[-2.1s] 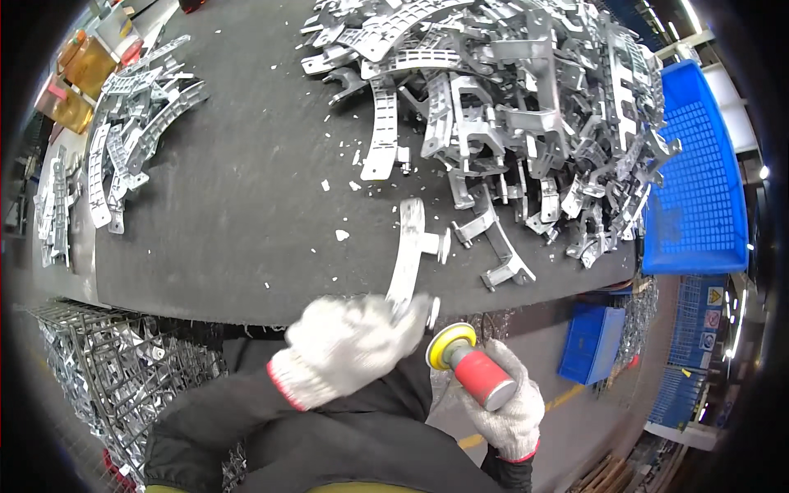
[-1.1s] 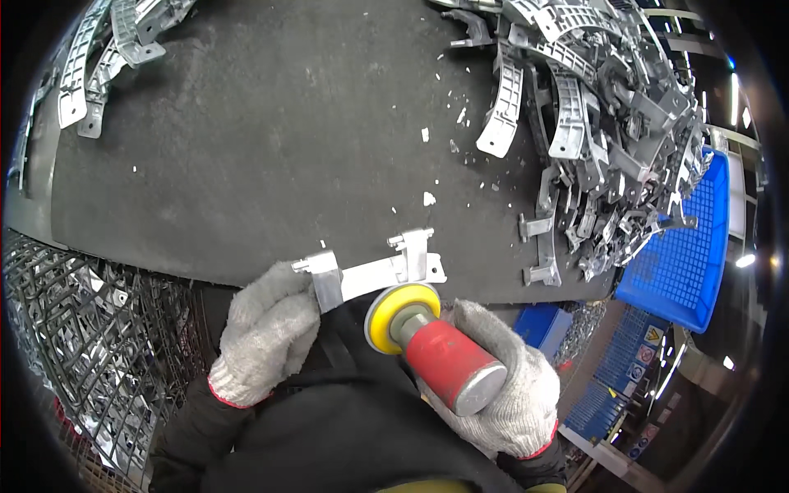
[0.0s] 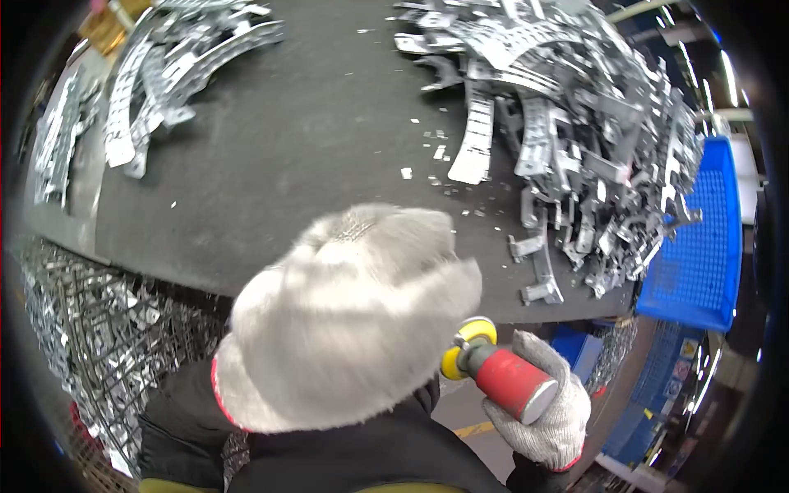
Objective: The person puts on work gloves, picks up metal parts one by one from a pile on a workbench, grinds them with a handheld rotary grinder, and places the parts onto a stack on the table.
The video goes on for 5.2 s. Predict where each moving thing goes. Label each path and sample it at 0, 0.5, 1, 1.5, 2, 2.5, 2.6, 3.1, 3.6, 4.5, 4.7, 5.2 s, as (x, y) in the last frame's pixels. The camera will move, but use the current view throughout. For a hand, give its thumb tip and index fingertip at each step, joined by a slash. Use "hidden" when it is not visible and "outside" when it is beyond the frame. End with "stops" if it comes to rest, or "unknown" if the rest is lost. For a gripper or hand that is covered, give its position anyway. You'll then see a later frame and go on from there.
red rotary grinder with yellow disc: (501, 373) (484, 352) (516, 389) (514, 358) (499, 346) (490, 369) (487, 374) (489, 375) (406, 332) (347, 363) (376, 387) (487, 369)
curved metal hinge bracket: hidden (427, 309) (437, 338) (326, 262) (283, 211) (250, 31) stops
curved metal hinge bracket: (539, 256) (539, 256) (539, 256) (539, 256) (539, 256) (539, 256) (514, 236) (391, 252) (337, 310) (366, 296) (352, 298) (446, 283)
left hand: (405, 291)/(440, 267) (429, 293)/(444, 278) (435, 312)/(460, 293) (314, 183)/(329, 199) (224, 112)/(268, 128) (541, 269)/(566, 262) (543, 299)/(541, 289) (316, 292)/(346, 233) (288, 337)/(304, 316) (297, 325)/(311, 322) (290, 321)/(301, 320) (437, 285)/(450, 255)
right hand: (478, 403)/(515, 344) (463, 387)/(498, 297) (494, 398)/(546, 345) (494, 379)/(540, 332) (473, 374)/(524, 316) (474, 392)/(505, 356) (471, 395)/(507, 361) (471, 394)/(510, 355) (405, 381)/(429, 299) (364, 401)/(358, 327) (385, 422)/(392, 364) (472, 403)/(511, 341)

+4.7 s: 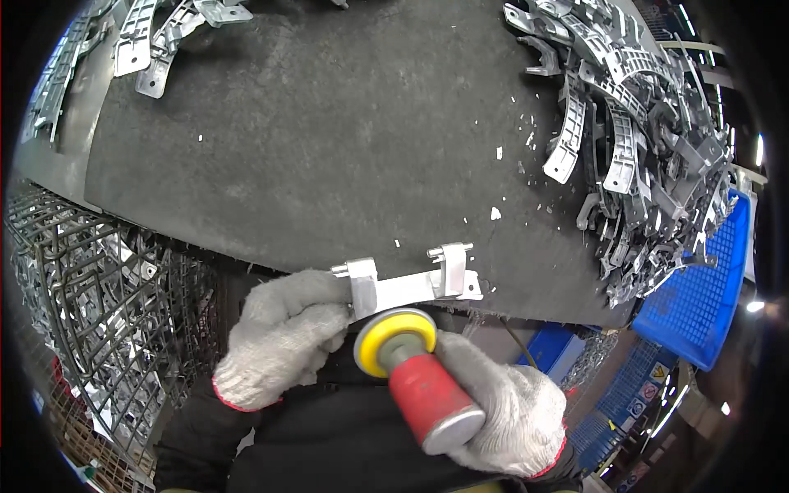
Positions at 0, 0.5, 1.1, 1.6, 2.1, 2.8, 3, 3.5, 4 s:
red rotary grinder with yellow disc: (419, 385) (530, 376) (575, 421) (545, 378) (524, 363) (535, 280) (535, 283) (531, 278) (538, 280)
curved metal hinge bracket: (404, 286) (519, 291) (489, 341) (478, 204) (406, 248) (340, 156) (316, 122) (256, 41) (256, 41)
curved metal hinge bracket: hidden hidden hidden hidden hidden hidden hidden (618, 123) (410, 224)
left hand: (342, 311)/(346, 306) (533, 302)/(549, 272) (520, 322)/(541, 306) (543, 261)/(536, 185) (435, 177)/(448, 197) unknown
right hand: (424, 421)/(439, 362) (508, 406)/(558, 353) (566, 419)/(589, 370) (516, 409)/(561, 356) (507, 376)/(548, 328) (522, 302)/(539, 265) (524, 305)/(542, 267) (521, 302)/(535, 259) (525, 307)/(547, 263)

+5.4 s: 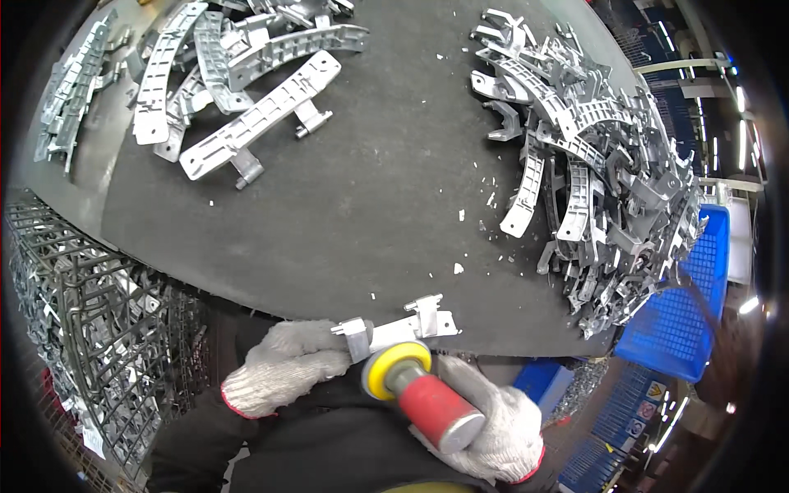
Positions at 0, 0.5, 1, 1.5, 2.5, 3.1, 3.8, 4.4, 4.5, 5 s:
red rotary grinder with yellow disc: (424, 398) (424, 395) (501, 392) (511, 395) (504, 378) (499, 323) (490, 317) (483, 313) (481, 306) (491, 323)
curved metal hinge bracket: (394, 330) (389, 321) (467, 325) (471, 353) (388, 281) hidden (387, 32) stops
curved metal hinge bracket: hidden hidden hidden hidden hidden hidden outside (412, 238) (412, 238) (424, 250)
left hand: (343, 362)/(351, 349) (335, 358)/(343, 322) (483, 335)/(503, 307) (475, 349)/(504, 327) (414, 231)/(419, 237) outside outside (374, 204)/(429, 163) (354, 218)/(403, 179) (364, 293)/(405, 243)
right hand: (420, 425)/(446, 353) (417, 433)/(439, 384) (481, 420)/(521, 367) (498, 418)/(526, 375) (478, 405)/(538, 351) (499, 351)/(496, 311) (488, 342)/(484, 298) (470, 344)/(480, 313) (477, 340)/(485, 296) (482, 358)/(508, 313)

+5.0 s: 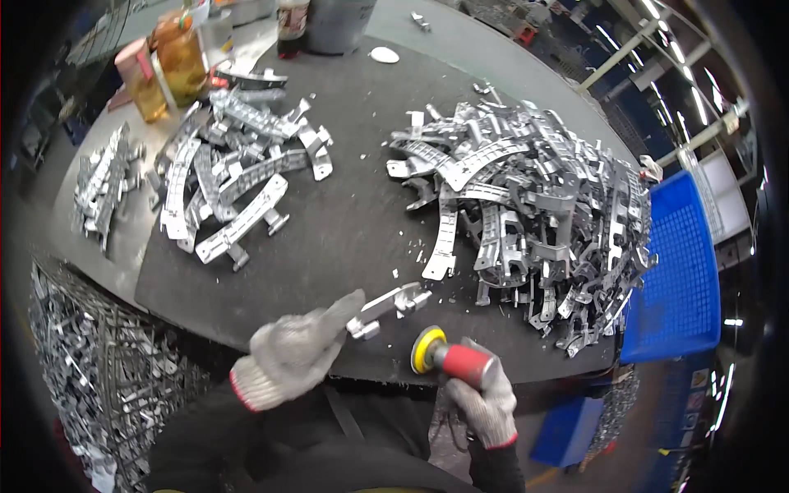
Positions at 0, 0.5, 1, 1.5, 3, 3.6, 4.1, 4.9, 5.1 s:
red rotary grinder with yellow disc: (455, 360) (409, 385) (417, 419) (364, 418) (492, 429) (451, 399) (469, 366) (461, 357) (458, 357)
curved metal hinge bracket: (382, 308) (357, 373) (370, 371) (372, 366) (422, 379) (338, 345) (260, 158) (251, 120) (251, 120)
curved metal hinge bracket: hidden hidden hidden hidden hidden hidden hidden (411, 136) (415, 109)
left hand: (332, 341)/(355, 300) (313, 390)/(335, 379) (318, 384)/(336, 376) (319, 382)/(334, 378) (403, 364)/(424, 345) (330, 285)/(347, 291) (221, 125)/(263, 132) (428, 121)/(414, 116) (424, 107)/(396, 104)
right hand: (450, 390)/(472, 349) (403, 421)/(434, 357) (403, 448)/(431, 398) (374, 447)/(378, 377) (482, 453)/(498, 397) (441, 429)/(471, 366) (462, 392)/(484, 348) (465, 378)/(469, 341) (458, 378)/(463, 339)

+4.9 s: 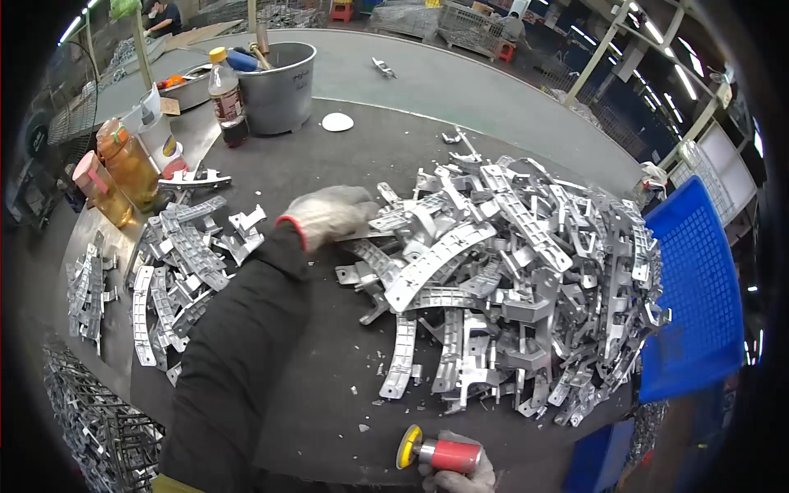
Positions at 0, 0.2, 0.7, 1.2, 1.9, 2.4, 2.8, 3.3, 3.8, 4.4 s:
red rotary grinder with yellow disc: (440, 452) (436, 454) (437, 450) (463, 488) outside outside outside outside outside outside
curved metal hinge bracket: (370, 230) (359, 206) (325, 407) (330, 446) (335, 460) (352, 456) (307, 458) (377, 467) (370, 482) (306, 447)
left hand: (384, 213)/(373, 204) (367, 205)/(341, 204) (311, 446)/(326, 418) (297, 476)/(306, 461) (288, 477)/(308, 464) (301, 474)/(313, 468) (270, 470)/(274, 458) (356, 472)/(367, 458) (347, 475)/(363, 463) (274, 412)/(299, 400)
right hand: (441, 473)/(452, 435) (433, 475)/(444, 434) (432, 476)/(446, 435) outside/(481, 474) outside/(376, 478) outside/(319, 466) outside outside/(414, 470) outside/(482, 491) outside

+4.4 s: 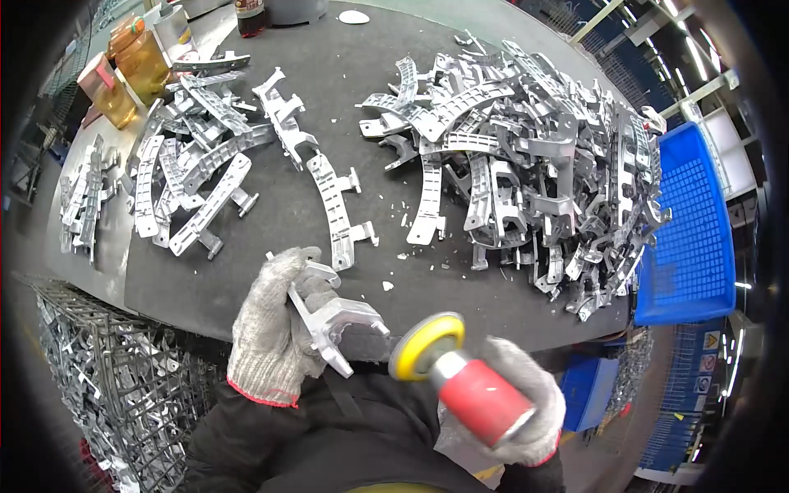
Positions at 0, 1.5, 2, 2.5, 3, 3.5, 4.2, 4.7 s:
red rotary grinder with yellow disc: (466, 382) (450, 322) (387, 362) (398, 395) (347, 397) (444, 381) (469, 400) (488, 383)
curved metal hinge bracket: (320, 318) (226, 104) stops
curved metal hinge bracket: (335, 210) (327, 223) (328, 341) (338, 336) (338, 333) (358, 320) (361, 331) (302, 282)
left hand: (293, 253)/(317, 247) (309, 279)/(309, 248) (303, 360)/(314, 349) (303, 357)/(316, 346) (302, 357)/(319, 345) (364, 313)/(379, 286) (365, 320)/(387, 303) (288, 231)/(307, 222)
right hand: (446, 425)/(484, 356) (451, 357)/(454, 309) (394, 397)/(414, 324) (391, 431)/(411, 370) (358, 429)/(355, 364) (437, 416)/(468, 345) (456, 445)/(482, 386) (452, 431)/(496, 352)

